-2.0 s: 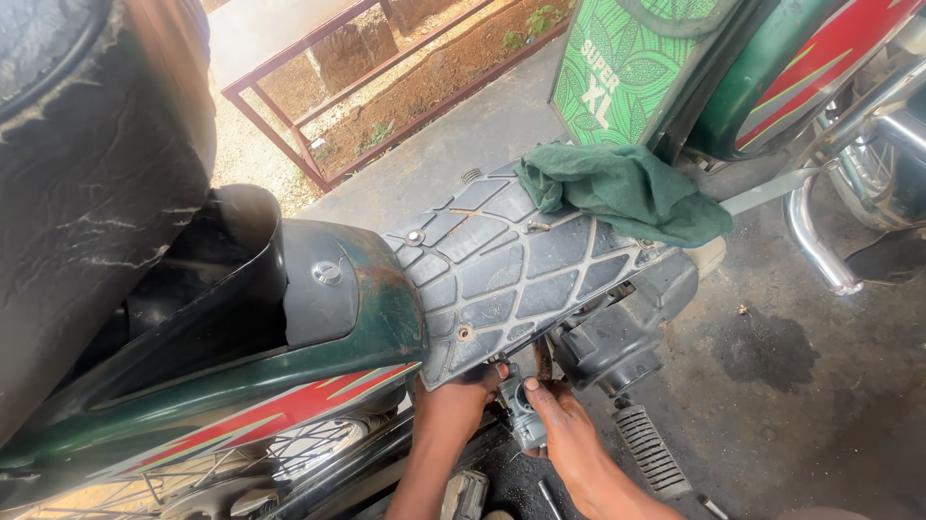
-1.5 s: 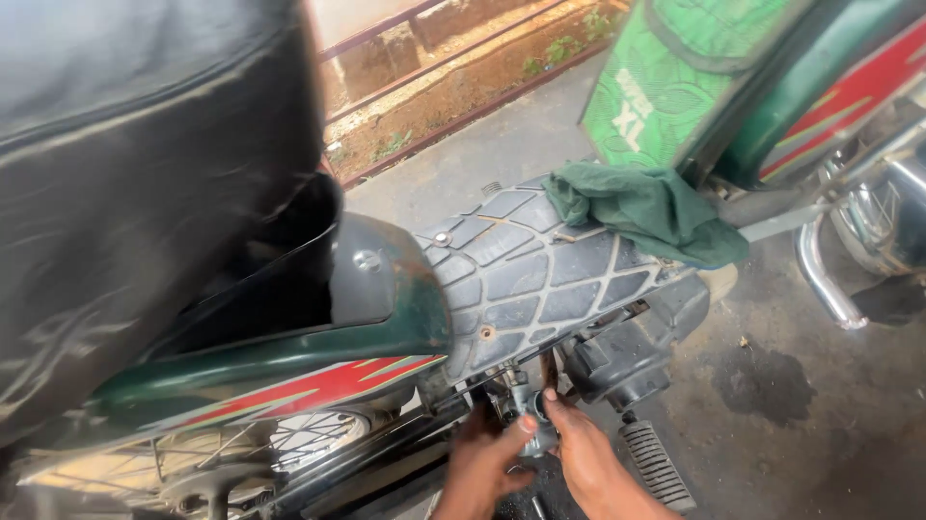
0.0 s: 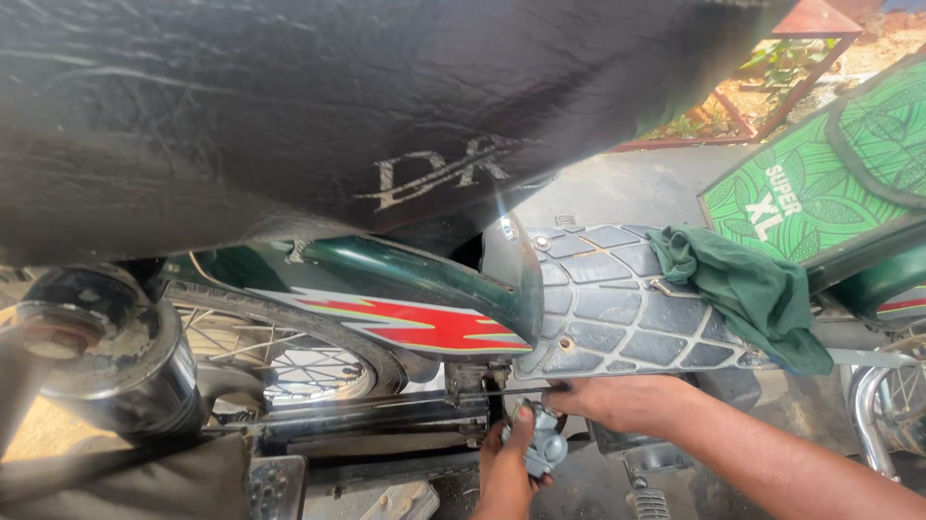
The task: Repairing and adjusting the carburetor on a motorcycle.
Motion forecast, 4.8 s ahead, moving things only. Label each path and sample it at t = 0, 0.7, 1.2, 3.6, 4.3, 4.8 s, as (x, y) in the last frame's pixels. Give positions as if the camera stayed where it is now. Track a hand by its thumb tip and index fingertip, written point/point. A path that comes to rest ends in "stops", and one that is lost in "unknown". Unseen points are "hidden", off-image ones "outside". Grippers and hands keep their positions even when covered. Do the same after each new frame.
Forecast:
silver metal carburetor: (543, 445) (545, 427) (547, 430) (560, 433) (547, 427) (560, 435)
left hand: (526, 415)/(528, 422) (495, 408)/(523, 404) (494, 406)/(523, 405) (536, 411)/(554, 402) (518, 400)/(543, 406) (539, 410)/(546, 415)
right hand: (585, 408)/(554, 400) (574, 415)/(545, 404) (577, 408)/(539, 396) outside outside unknown

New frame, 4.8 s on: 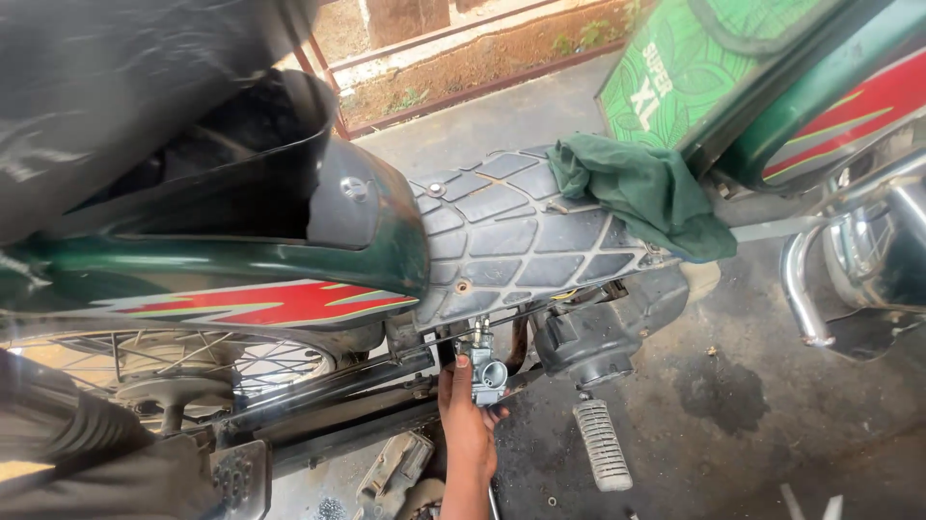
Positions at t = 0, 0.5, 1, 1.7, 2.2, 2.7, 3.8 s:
silver metal carburetor: (486, 377) (486, 354) (477, 362) (480, 378) (479, 361) (476, 368) (495, 367)
teal-handled needle-nose pliers: (645, 510) (627, 397) (589, 353) (552, 367) (607, 350) (610, 401) (535, 215)
left hand: (457, 358)/(474, 361) (478, 346)/(479, 343) (477, 357)/(470, 354) (476, 358)/(470, 359) (478, 357)/(474, 355) (474, 359)/(468, 353) (474, 362)/(484, 346)

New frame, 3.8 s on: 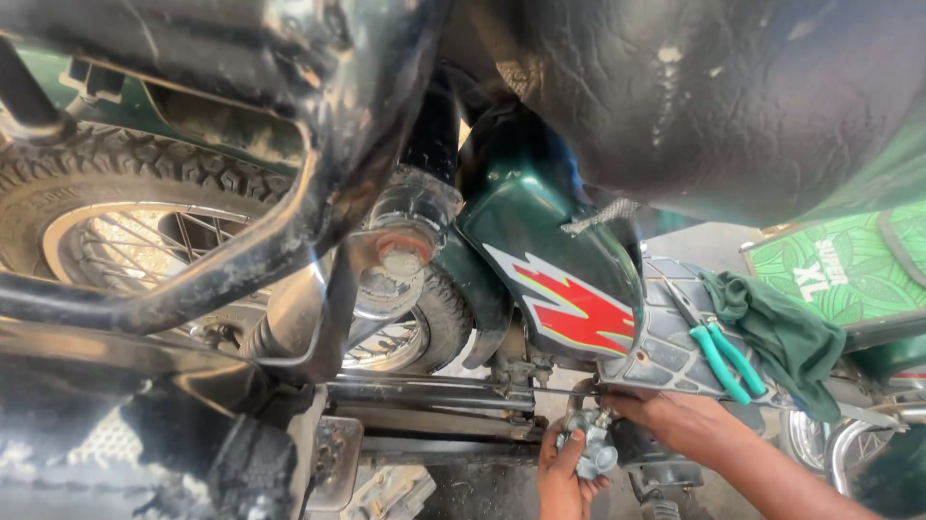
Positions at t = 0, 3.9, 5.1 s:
teal-handled needle-nose pliers: (712, 342) (709, 337) (675, 470)
right hand: (640, 411)/(603, 392) (707, 402)/(727, 356) (704, 500)/(681, 482)

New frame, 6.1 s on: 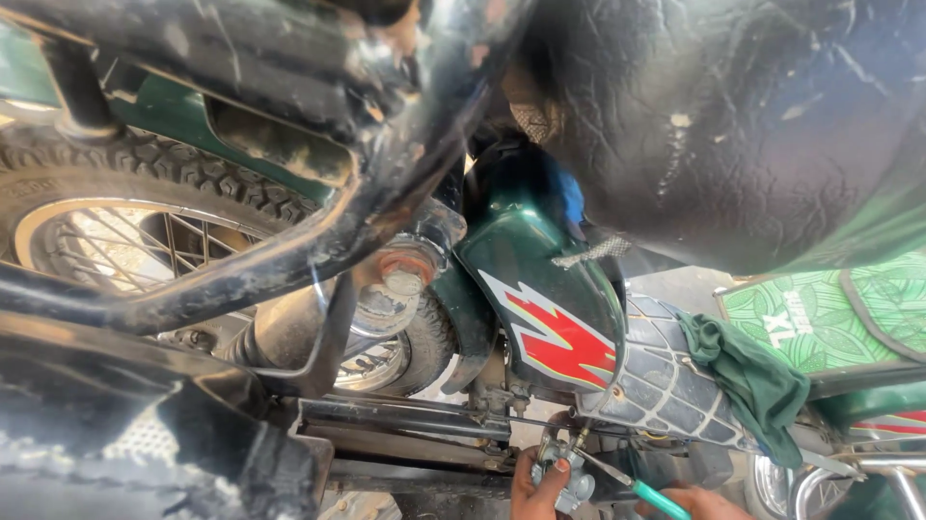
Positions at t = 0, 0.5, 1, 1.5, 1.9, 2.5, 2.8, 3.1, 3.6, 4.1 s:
silver metal carburetor: (563, 471) (561, 453) (559, 451) (556, 451) (561, 451) (567, 453) (558, 460) (561, 462) (553, 445) (562, 448)
teal-handled needle-nose pliers: (639, 488) (643, 477) (642, 478) (639, 474) (647, 479) (655, 472) (641, 464) (650, 478) (643, 475) (652, 478)
left hand: (561, 455)/(554, 455) (574, 448)/(550, 444) (575, 450)/(551, 440) (566, 442)/(551, 443) (579, 458)/(545, 438) (583, 456)/(559, 444) (570, 451)/(554, 447) (567, 448)/(555, 451) (571, 450)/(551, 438) (578, 451)/(557, 441)
right hand: outside/(648, 506) (684, 514)/(675, 513) outside/(646, 498) (673, 510)/(649, 499) (688, 507)/(681, 499) (697, 508)/(663, 493) (683, 499)/(668, 483) (668, 506)/(653, 494) (660, 498)/(648, 494) (678, 508)/(667, 499)

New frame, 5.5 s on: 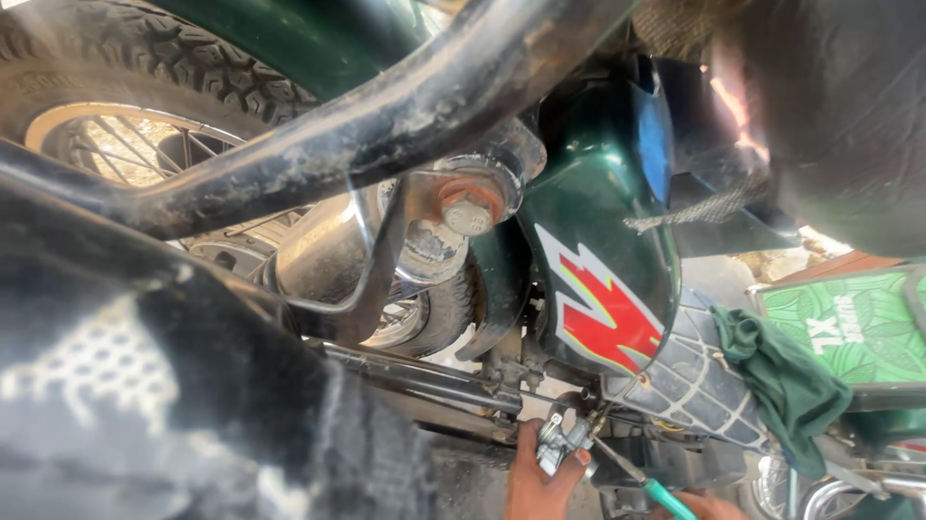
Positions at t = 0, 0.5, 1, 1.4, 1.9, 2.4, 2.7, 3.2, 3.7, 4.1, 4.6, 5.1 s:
silver metal carburetor: (563, 442) (575, 436) (576, 435) (575, 432) (577, 430) (585, 426) (583, 427) (580, 427) (597, 403) (591, 405) (590, 414) (589, 423)
teal-handled needle-nose pliers: hidden (656, 462) (668, 469) (663, 470) (668, 473) (676, 473) (680, 473) (667, 467) (674, 452) (691, 469) (681, 455) (676, 461)
left hand: (582, 450)/(557, 430) (595, 451)/(554, 420) (599, 447)/(556, 418) (600, 443)/(562, 420) (601, 444)/(558, 418) (593, 433)/(569, 416) (598, 440)/(575, 426) (600, 432)/(580, 418) (607, 428)/(570, 404) (604, 427)/(563, 401) unknown

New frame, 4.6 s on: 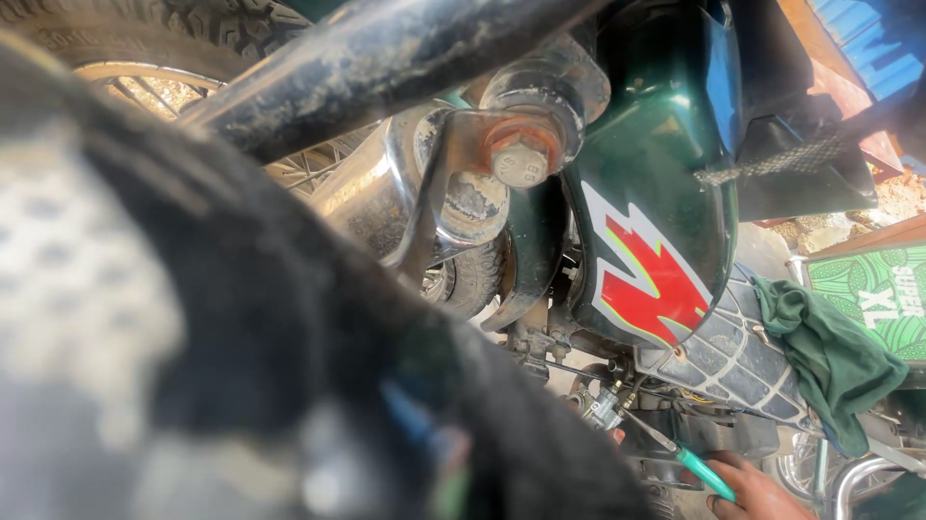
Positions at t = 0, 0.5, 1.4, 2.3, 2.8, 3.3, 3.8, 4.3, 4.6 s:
teal-handled needle-nose pliers: (684, 456) (682, 464) (668, 466) (674, 464) (662, 464) (664, 450) (664, 463) (669, 450) (660, 462)
right hand: (719, 503)/(687, 472) (730, 510)/(711, 491) (705, 518)/(679, 488) (711, 512)/(679, 476) (706, 511)/(676, 495) (718, 505)/(694, 481) (698, 504)/(673, 486) (720, 499)/(707, 482) (698, 508)/(670, 484)

